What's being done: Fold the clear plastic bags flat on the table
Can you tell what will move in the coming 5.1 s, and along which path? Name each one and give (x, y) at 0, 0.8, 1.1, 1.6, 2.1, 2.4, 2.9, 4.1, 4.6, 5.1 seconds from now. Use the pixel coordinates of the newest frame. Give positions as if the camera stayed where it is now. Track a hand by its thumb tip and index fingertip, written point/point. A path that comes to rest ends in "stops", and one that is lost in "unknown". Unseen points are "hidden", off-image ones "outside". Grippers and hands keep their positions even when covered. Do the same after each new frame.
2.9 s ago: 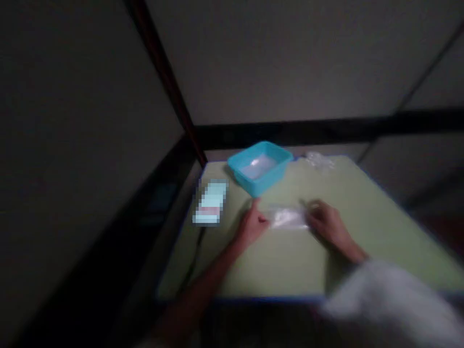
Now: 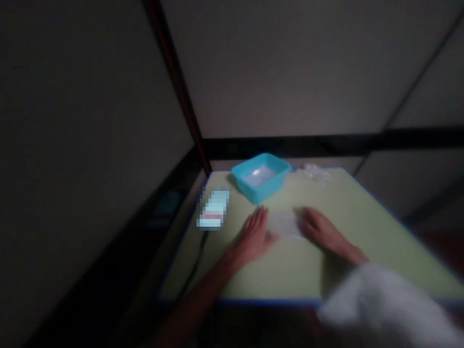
clear plastic bag: (284, 224) (284, 240) (284, 241) (284, 241) (285, 238) (283, 238) (278, 235) (280, 240) (282, 234) (286, 224)
left hand: (277, 237)/(268, 211) (283, 263)/(281, 236) (284, 264)/(280, 236) (282, 276)/(284, 258) (274, 251)/(279, 258) (272, 242)/(274, 245) (270, 241)/(266, 228) (289, 258)/(279, 230) (277, 247)/(282, 240) unknown
right hand: (304, 222)/(299, 216) (308, 267)/(298, 263) (304, 267)/(295, 263) (302, 264)/(294, 259) (295, 246)/(290, 238) (289, 233)/(288, 228) (291, 239)/(284, 232) (286, 254)/(278, 232) (292, 241)/(286, 241) (295, 222)/(295, 212)

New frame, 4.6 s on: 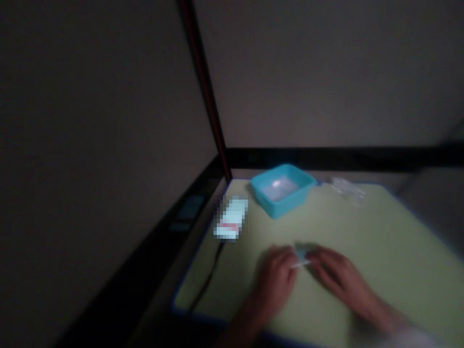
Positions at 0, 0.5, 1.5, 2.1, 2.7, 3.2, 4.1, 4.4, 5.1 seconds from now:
clear plastic bag: (302, 256) (307, 247) (346, 210) (319, 218) (313, 224) (316, 228) (318, 234) (320, 231) (322, 228)
turquoise plastic basket: (283, 189) (283, 189) (304, 214) (318, 229) (319, 234) (324, 237) (329, 246) (325, 241) (322, 239)
right hand: (314, 267)/(306, 265) (319, 246)/(319, 234) (362, 210)/(369, 194) (336, 210)/(326, 206) (321, 237)/(325, 233) (321, 230)/(322, 226) (326, 240)/(316, 238) (338, 241)/(320, 238) (331, 248)/(335, 258)

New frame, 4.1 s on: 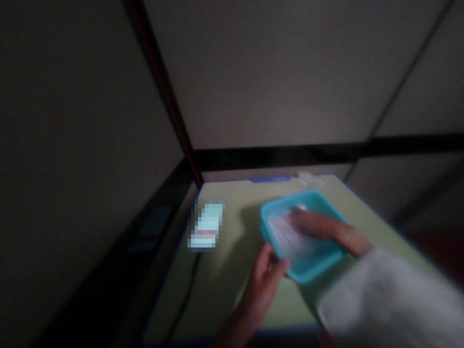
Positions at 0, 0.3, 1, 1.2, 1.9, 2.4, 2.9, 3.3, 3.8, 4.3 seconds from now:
clear plastic bag: (294, 225) (295, 222) (297, 220) (297, 220) (263, 193) stops
turquoise plastic basket: (304, 235) (300, 231) (297, 230) (297, 230) (275, 207) (259, 201) (260, 198) (260, 198) (258, 193) (259, 193)
clear plastic bag: (309, 179) (309, 179) (309, 179) (309, 179) (309, 179) (309, 182) (316, 184) (319, 230) (290, 261) (288, 262)
left hand: (291, 259)/(286, 244) (283, 253)/(280, 240) (280, 253)/(277, 240) (279, 252)/(276, 239) (260, 228)/(257, 226) (249, 217)/(245, 218) (246, 211)/(240, 213) (260, 239)/(252, 231) (262, 227)/(257, 216) (276, 242)/(280, 233)
right hand: (299, 229)/(291, 229) (309, 229)/(295, 229) (305, 236)/(308, 243) (306, 234)/(308, 242) (324, 183)/(318, 183) (311, 191)/(313, 188) (336, 184)/(331, 179) (337, 231)/(332, 234) (331, 237)/(327, 225) (331, 249)/(326, 234)

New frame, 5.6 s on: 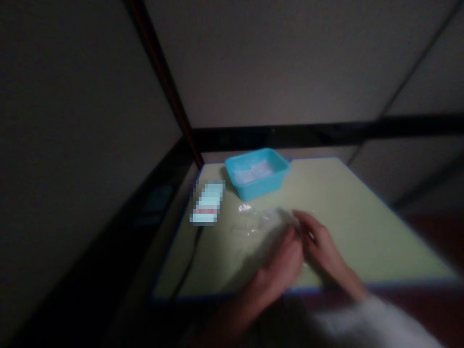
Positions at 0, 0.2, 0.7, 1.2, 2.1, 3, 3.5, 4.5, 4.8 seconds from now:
left hand: (302, 244)/(308, 230) (304, 253)/(301, 231) (274, 268)/(270, 236) (285, 279)/(289, 275) (277, 279)/(284, 280) (282, 281)/(289, 278) (262, 281)/(267, 293) (297, 274)/(286, 237) (299, 275)/(287, 238)
right hand: (299, 228)/(290, 215) (289, 234)/(285, 217) (284, 244)/(281, 224) (287, 240)/(284, 222) (286, 240)/(283, 222) (286, 240)/(285, 223) (287, 239)/(285, 221) (298, 250)/(301, 223) (303, 250)/(305, 223)

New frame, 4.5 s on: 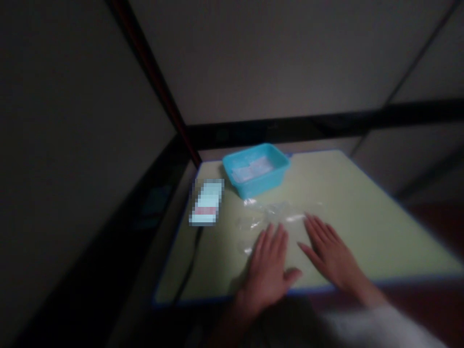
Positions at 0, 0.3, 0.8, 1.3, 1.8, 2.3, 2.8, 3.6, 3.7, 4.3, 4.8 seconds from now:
left hand: (302, 272)/(289, 234) (304, 273)/(290, 235) (291, 253)/(290, 234) (284, 228)/(278, 211) (270, 211)/(269, 201) (271, 210)/(265, 196) (271, 209)/(265, 196) (268, 232)/(268, 214) (269, 232)/(268, 214) (269, 230)/(270, 211) (300, 269)/(295, 232)
right hand: (302, 247)/(304, 220) (306, 247)/(308, 220) (304, 219)/(291, 217) (293, 219)/(283, 217) (281, 216)/(272, 207) (275, 224)/(272, 205) (313, 227)/(312, 203) (269, 236)/(268, 216) (272, 237)/(272, 216) (324, 231)/(323, 209) (286, 245)/(280, 222)

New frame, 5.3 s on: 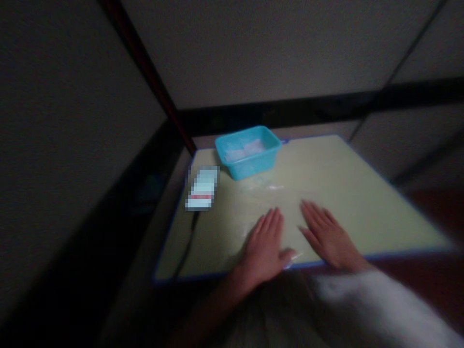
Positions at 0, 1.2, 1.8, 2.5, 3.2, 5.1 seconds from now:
clear plastic bag: (283, 218) (279, 221) (281, 219) (282, 215) (278, 215) (272, 219)
left hand: (295, 252)/(283, 218) (284, 272)/(289, 264) (284, 251)/(286, 252) (277, 220)/(285, 213) (300, 269)/(298, 239) unknown
right hand: (301, 231)/(300, 206) (321, 248)/(311, 235) (320, 250)/(307, 235) (315, 255)/(303, 239) (312, 268)/(301, 242) (299, 266)/(289, 237)

